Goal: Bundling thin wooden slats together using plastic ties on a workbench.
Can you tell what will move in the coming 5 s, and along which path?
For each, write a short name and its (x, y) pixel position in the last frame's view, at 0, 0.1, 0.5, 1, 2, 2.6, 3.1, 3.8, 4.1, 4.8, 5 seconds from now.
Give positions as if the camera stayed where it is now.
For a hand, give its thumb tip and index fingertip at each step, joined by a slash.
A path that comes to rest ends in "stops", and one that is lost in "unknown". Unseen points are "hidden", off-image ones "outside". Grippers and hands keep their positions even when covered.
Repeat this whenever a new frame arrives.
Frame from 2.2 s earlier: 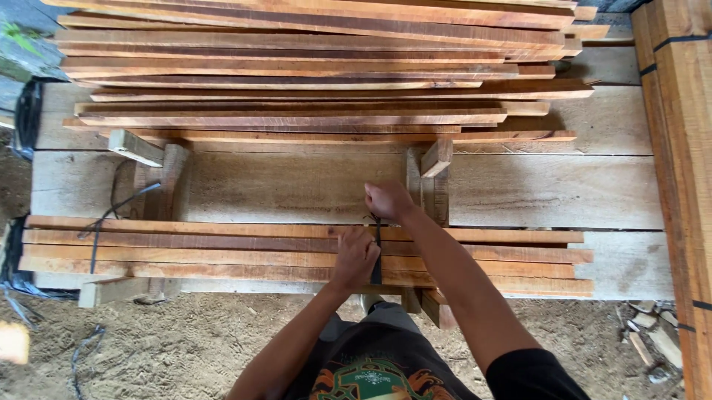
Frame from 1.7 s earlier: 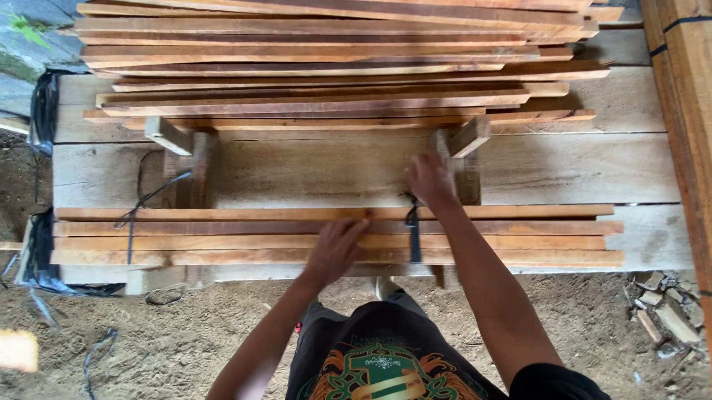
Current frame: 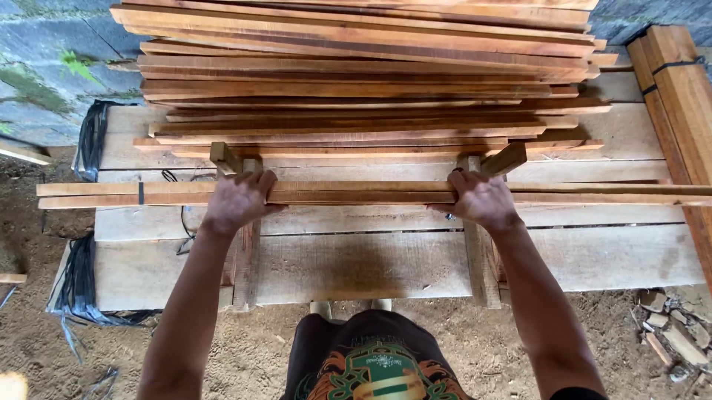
tied bundle of wooden slats: (373, 193) (375, 190) (374, 201) (379, 205) (364, 222) (363, 206) (370, 205) (368, 241) (365, 232) (369, 220) (370, 222)
left hand: (286, 212)/(267, 185) (286, 208)/(267, 181) (289, 214)/(282, 182) (288, 220)/(281, 193) (293, 232)/(280, 208) (292, 210)/(284, 185) (280, 218)/(297, 192) (273, 248)/(290, 226) (294, 245)/(278, 220) (294, 242)/(282, 212) (295, 240)/(282, 210)
right hand: (477, 181)/(478, 182) (441, 211)/(459, 192) (418, 208)/(435, 185) (420, 216)/(438, 198) (399, 220)/(416, 192) (403, 211)/(415, 187) (416, 226)/(402, 191) (430, 256)/(415, 229) (408, 243)/(423, 220) (410, 238)/(426, 215) (408, 237)/(426, 213)

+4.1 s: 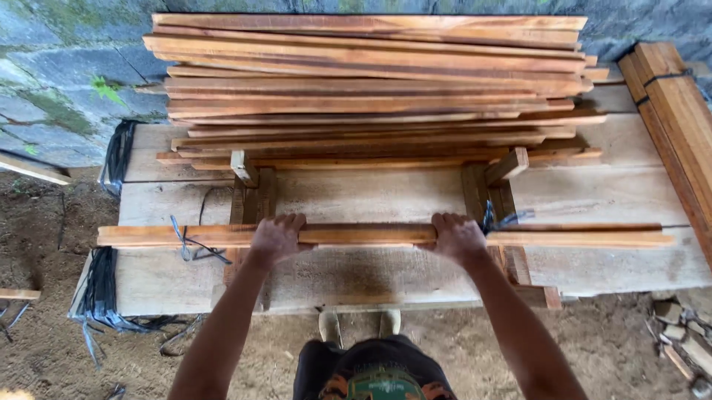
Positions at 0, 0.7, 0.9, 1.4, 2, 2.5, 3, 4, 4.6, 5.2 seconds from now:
tied bundle of wooden slats: (380, 236) (385, 224) (385, 226) (388, 254) (382, 245) (384, 232) (386, 214) (383, 216) (414, 213) (526, 231)
left hand: (313, 249)/(298, 224) (312, 246)/(301, 217) (313, 244)/(301, 216) (312, 269)/(302, 242) (313, 247)/(305, 222) (313, 235)/(305, 212) (318, 213)/(310, 190) (318, 230)/(320, 236) (322, 232)/(320, 223) (441, 224)/(418, 198)
right hand: (422, 245)/(436, 224) (424, 242)/(438, 219) (422, 241)/(438, 218) (421, 264)/(435, 238) (410, 242)/(426, 213) (417, 230)/(426, 208) (420, 212)/(427, 193) (425, 195)/(450, 206) (497, 221)/(527, 200) (648, 274)/(664, 260)

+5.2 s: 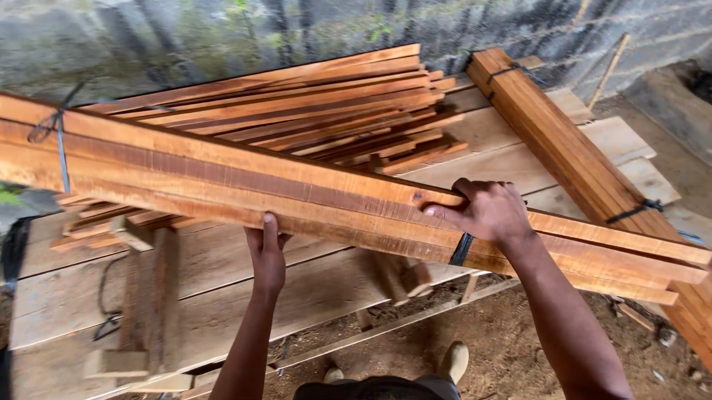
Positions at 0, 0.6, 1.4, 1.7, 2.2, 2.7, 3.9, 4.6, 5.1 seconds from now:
tied bundle of wooden slats: (339, 206) (455, 179) (523, 162) (534, 178) (534, 175) (541, 182) (542, 168) (511, 59) (511, 59)
left hand: (268, 220)/(250, 204) (496, 127)/(462, 120) (577, 92)/(542, 93) (585, 98)/(551, 103) (579, 139)/(549, 122) (593, 137)/(566, 117) (589, 167)/(586, 151) (457, 201)/(451, 178) (366, 225)/(352, 204)
right hand: (431, 213)/(457, 199) (643, 170)/(657, 180) (667, 156)/(671, 184) (671, 169)/(672, 196) (627, 175)/(650, 137) (621, 178)/(636, 147) (606, 162)/(614, 140) (496, 187)/(499, 162) (433, 198)/(432, 168)

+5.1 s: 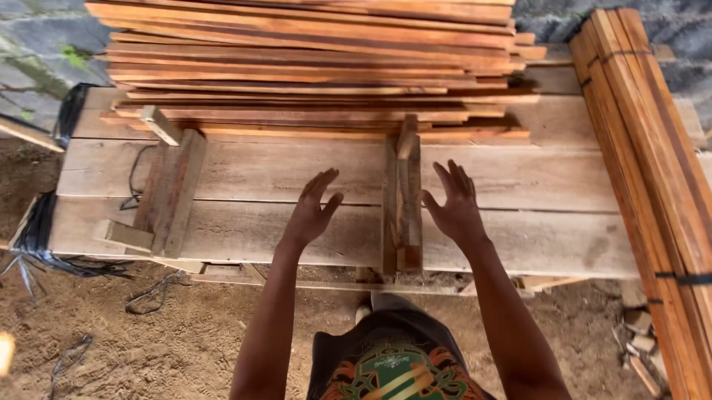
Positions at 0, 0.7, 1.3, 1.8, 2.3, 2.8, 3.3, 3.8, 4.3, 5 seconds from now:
thin wooden slat: (306, 22) (306, 22) (306, 22) (306, 22) (290, 36) (299, 68) (259, 99) (287, 154) (287, 149) (284, 165)
left hand: (343, 196)/(339, 172) (257, 144)/(255, 125) (204, 103)/(205, 86) (207, 39)/(210, 19) (227, 34)/(219, 17) (225, 73)/(216, 45) (181, 95)/(167, 78) (223, 155)/(222, 139) (227, 138)/(220, 122) (219, 157)/(220, 144)
right hand: (420, 194)/(433, 164) (350, 140)/(358, 119) (307, 109)/(320, 91) (321, 45)/(328, 33) (339, 37)/(342, 18) (342, 69)/(345, 62) (318, 94)/(336, 83) (330, 159)/(344, 149) (329, 145)/(341, 139) (325, 163)/(341, 152)

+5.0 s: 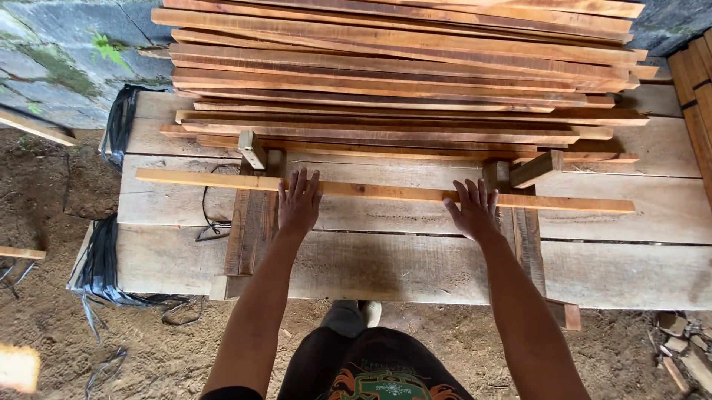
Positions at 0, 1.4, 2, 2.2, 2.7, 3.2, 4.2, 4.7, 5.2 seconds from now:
thin wooden slat: (384, 192) (380, 215) (381, 222) (378, 231) (376, 230) (375, 242) (373, 256) (375, 263) (374, 276)
left hand: (321, 188)/(318, 171) (309, 221)/(308, 213) (306, 218)/(306, 214) (305, 235)/(306, 221) (307, 230)/(307, 224) (301, 238)/(298, 233) (303, 256)/(297, 249) (299, 262)/(298, 254) (300, 261)/(293, 258)
right hand: (444, 196)/(455, 181) (452, 223)/(457, 215) (451, 231)/(457, 216) (453, 241)/(458, 229) (449, 239)/(454, 230) (449, 248)/(456, 243) (447, 261)/(452, 252) (452, 269)/(451, 264) (450, 266)/(454, 262)

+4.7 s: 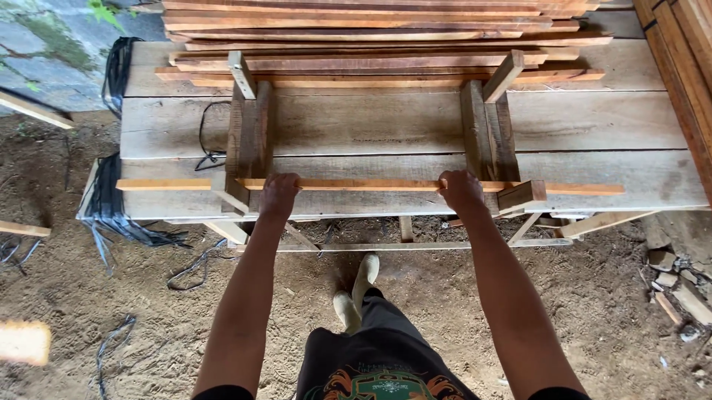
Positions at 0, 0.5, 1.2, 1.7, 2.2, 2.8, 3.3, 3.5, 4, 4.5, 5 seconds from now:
thin wooden slat: (392, 81) (392, 81) (392, 81) (395, 89) (393, 68) (373, 87) (372, 111) (374, 113) (373, 113) (375, 117) (370, 125)
left hand: (299, 193)/(297, 183) (300, 184)/(293, 186) (304, 106)/(304, 98) (311, 104)/(309, 86) (307, 69)/(301, 61) (301, 100)/(288, 86) (317, 116)/(306, 107) (320, 119)/(308, 109) (318, 120)/(306, 113) (316, 110)/(308, 110) (308, 125)/(307, 114)
right hand: (441, 190)/(441, 186) (438, 179)/(442, 180) (431, 98)/(429, 83) (420, 99)/(423, 84) (425, 73)/(435, 64) (427, 85)/(447, 72) (412, 119)/(428, 103) (412, 119)/(429, 108) (412, 115)/(429, 110) (420, 117)/(425, 113) (423, 123)/(426, 115)

